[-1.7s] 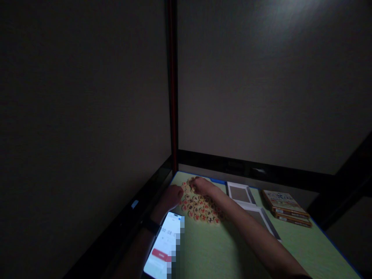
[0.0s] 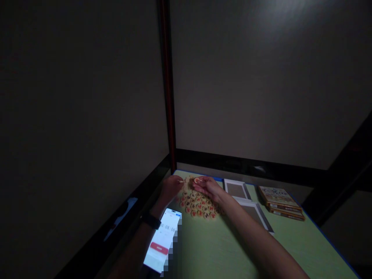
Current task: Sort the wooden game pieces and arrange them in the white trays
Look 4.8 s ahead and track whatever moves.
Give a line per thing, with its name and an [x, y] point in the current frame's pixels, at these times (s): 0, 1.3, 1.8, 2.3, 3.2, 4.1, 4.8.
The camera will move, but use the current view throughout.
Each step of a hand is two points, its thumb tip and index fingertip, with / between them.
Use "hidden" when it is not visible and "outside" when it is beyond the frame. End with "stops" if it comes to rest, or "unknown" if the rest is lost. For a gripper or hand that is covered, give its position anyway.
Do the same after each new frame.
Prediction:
round wooden game piece: hidden hidden hidden hidden hidden [195, 180] [202, 177]
left hand: [181, 183]/[183, 182] [173, 195]/[175, 199] [175, 197]/[175, 201] [169, 191]/[173, 194] unknown
right hand: [195, 183]/[195, 181] [178, 205]/[175, 206] [179, 202]/[176, 201] [180, 191]/[175, 192] [201, 183]/[196, 184] [207, 180]/[203, 182] [210, 180]/[206, 180]

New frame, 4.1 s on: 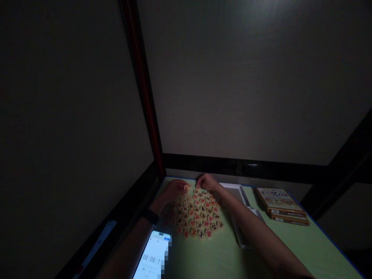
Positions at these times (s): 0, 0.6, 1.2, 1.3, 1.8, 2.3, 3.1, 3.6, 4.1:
round wooden game piece: [186, 188] [194, 183] hidden hidden hidden hidden hidden hidden hidden
left hand: [187, 191]/[188, 188] [193, 189]/[193, 183] [186, 188]/[189, 188] [187, 187]/[189, 188] [195, 184]/[197, 184] [185, 182]/[187, 184] [183, 200]/[185, 202] stops
right hand: [201, 186]/[196, 188] [203, 186]/[199, 186] [198, 186]/[193, 187] [197, 186]/[193, 186] [206, 185]/[202, 186] [196, 189]/[190, 189] [194, 195]/[186, 192] [195, 197]/[190, 199] [190, 193]/[185, 194]

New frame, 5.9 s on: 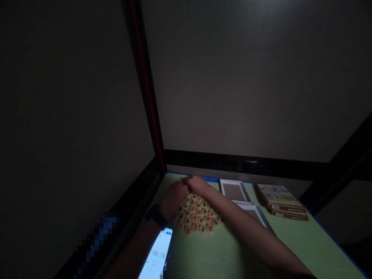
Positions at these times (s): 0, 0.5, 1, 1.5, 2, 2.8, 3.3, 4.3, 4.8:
left hand: [187, 189]/[190, 190] [184, 190]/[187, 193] [184, 192]/[185, 197] [171, 186]/[172, 190] [176, 196]/[178, 196] [180, 192]/[179, 194] [176, 187]/[175, 191] [171, 192]/[173, 189] [175, 192]/[176, 194]
right hand: [190, 186]/[184, 183] [199, 188]/[192, 191] [197, 185]/[192, 189] unknown

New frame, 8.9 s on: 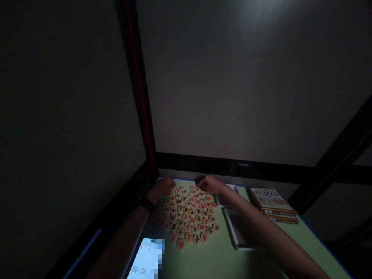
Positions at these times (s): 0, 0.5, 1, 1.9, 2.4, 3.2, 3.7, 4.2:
white square tray: [243, 229] [243, 229] [247, 233] [246, 264] outside outside outside outside
left hand: [171, 187]/[173, 189] [186, 204]/[189, 209] [217, 243]/[220, 238] [210, 236]/[214, 225] [184, 246]/[183, 239] [228, 244]/[222, 243] [228, 255]/[223, 259] [233, 258]/[231, 261]
right hand: [204, 188]/[198, 191] [222, 198]/[221, 203] [228, 205]/[226, 211] [255, 256]/[248, 250] [251, 247]/[247, 244] [254, 271]/[259, 272] [252, 253]/[255, 257] [213, 197]/[208, 195]

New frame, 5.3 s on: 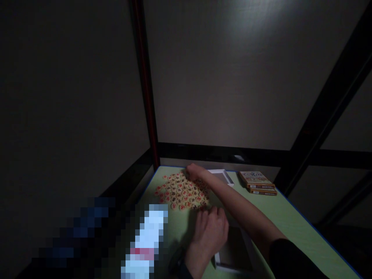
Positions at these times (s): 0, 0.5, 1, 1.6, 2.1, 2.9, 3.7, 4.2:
round wooden game piece: hidden [189, 170] [220, 223] [227, 209] [225, 224] [222, 224] [217, 223] [218, 224]
left hand: [221, 218]/[220, 217] [215, 213]/[214, 213] [205, 203]/[208, 206] [217, 226]/[219, 219] [213, 224]/[218, 220] [209, 212]/[216, 223] stops
right hand: [191, 180]/[188, 176] [195, 176]/[189, 170] [222, 227]/[217, 225] [230, 215]/[222, 210] [224, 236]/[227, 227] [227, 227]/[224, 227] [219, 227]/[215, 219] [221, 230]/[214, 217]

